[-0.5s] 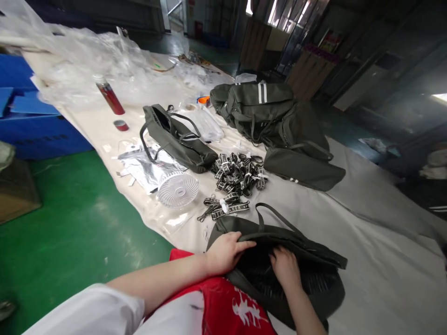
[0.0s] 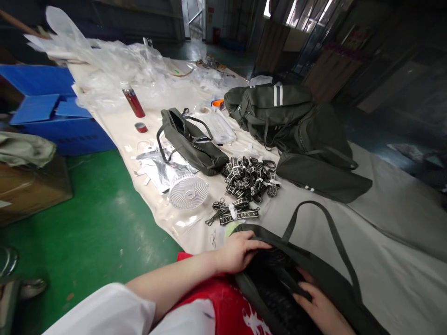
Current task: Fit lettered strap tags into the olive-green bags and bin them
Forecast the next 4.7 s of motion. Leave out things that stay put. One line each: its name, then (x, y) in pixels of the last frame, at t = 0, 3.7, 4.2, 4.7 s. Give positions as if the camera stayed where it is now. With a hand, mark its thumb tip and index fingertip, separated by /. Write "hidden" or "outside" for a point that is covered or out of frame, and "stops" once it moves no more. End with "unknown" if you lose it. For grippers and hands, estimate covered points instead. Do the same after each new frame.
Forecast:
olive-green bag with patterned lining: (297, 284) (285, 276) (290, 284) (294, 287)
left hand: (255, 255)/(270, 249) (200, 240)/(201, 239) (230, 225)/(233, 225) (240, 220)/(237, 221)
right hand: (295, 294)/(290, 291) (292, 276)/(284, 268) (278, 331)/outside unknown

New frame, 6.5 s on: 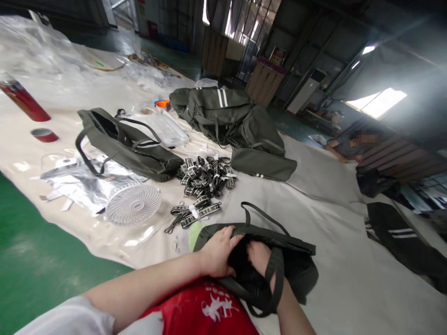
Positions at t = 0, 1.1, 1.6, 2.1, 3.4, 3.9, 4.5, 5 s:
olive-green bag with patterned lining: (257, 261) (261, 264) (261, 262) hidden (235, 249) stops
bunch of clear plastic ties: hidden hidden hidden hidden (202, 230) (168, 242) (140, 253) hidden
left hand: (231, 281)/(242, 235) (232, 274)/(245, 247) (185, 225)/(188, 227) (159, 238)/(162, 236) (182, 246)/(184, 258) unknown
right hand: (247, 246)/(246, 254) (241, 240)/(239, 235) (242, 253)/(239, 260) unknown

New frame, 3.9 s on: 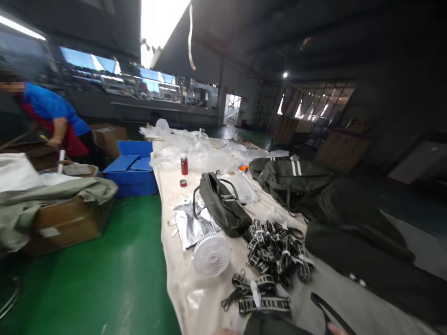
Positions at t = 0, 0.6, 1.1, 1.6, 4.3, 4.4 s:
olive-green bag with patterned lining: (283, 327) (283, 327) (283, 327) outside hidden outside
bunch of clear plastic ties: (235, 323) (202, 313) hidden hidden hidden hidden

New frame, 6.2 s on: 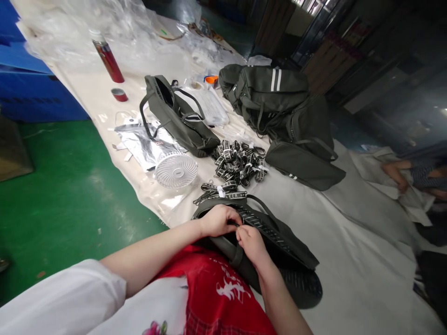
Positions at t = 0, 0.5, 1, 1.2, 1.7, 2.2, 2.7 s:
olive-green bag with patterned lining: (262, 249) (259, 243) (258, 244) (258, 242) (260, 243) (259, 242) (254, 242)
single thin plastic tie: (237, 226) (244, 219) (239, 219) (239, 218) (238, 219) hidden hidden
left hand: (237, 230)/(242, 228) (241, 218)/(241, 218) (240, 215)/(237, 220) (240, 215)/(237, 220) (235, 220)/(240, 221) (227, 220)/(234, 217) (225, 218)/(235, 216)
right hand: (239, 231)/(239, 240) (249, 222)/(247, 234) (241, 222)/(242, 233) (241, 221)/(241, 231) (239, 221)/(236, 231) (234, 223)/(230, 225) (237, 221)/(237, 231)

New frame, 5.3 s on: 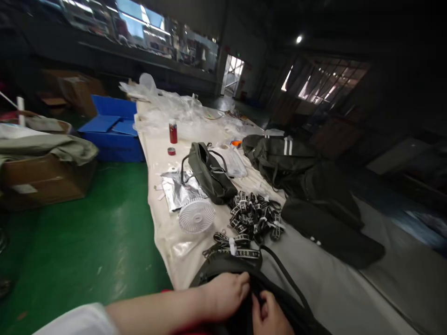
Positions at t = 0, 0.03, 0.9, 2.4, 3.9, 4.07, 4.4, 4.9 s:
olive-green bag with patterned lining: (255, 298) (260, 304) (270, 321) outside stops
bundled black lettered strap: (230, 241) (230, 241) (231, 242) (238, 292) (240, 284) (239, 283) (240, 280) (242, 284)
single thin plastic tie: hidden hidden hidden (252, 273) (247, 295) stops
left hand: (244, 301)/(245, 300) (244, 300)/(246, 299) (230, 243)/(229, 250) (258, 304)/(250, 302) (240, 296)/(244, 283) (241, 296)/(242, 281) (244, 290)/(246, 281) (243, 289)/(247, 290)

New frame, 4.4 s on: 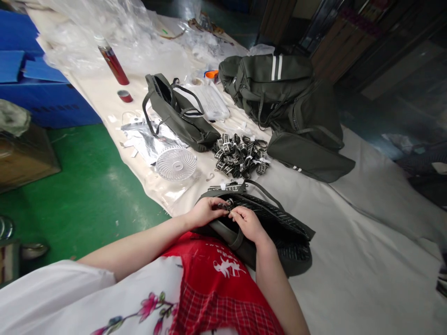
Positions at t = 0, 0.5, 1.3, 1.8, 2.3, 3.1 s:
left hand: (227, 213)/(229, 207) (224, 212)/(228, 212) (231, 203)/(228, 208) (235, 212)/(232, 214) (233, 216)/(233, 220) (232, 217)/(232, 222)
right hand: (233, 214)/(229, 219) (232, 213)/(229, 220) (243, 217)/(237, 214) (237, 213)/(238, 212) (238, 212)/(238, 214) (237, 214)/(236, 216)

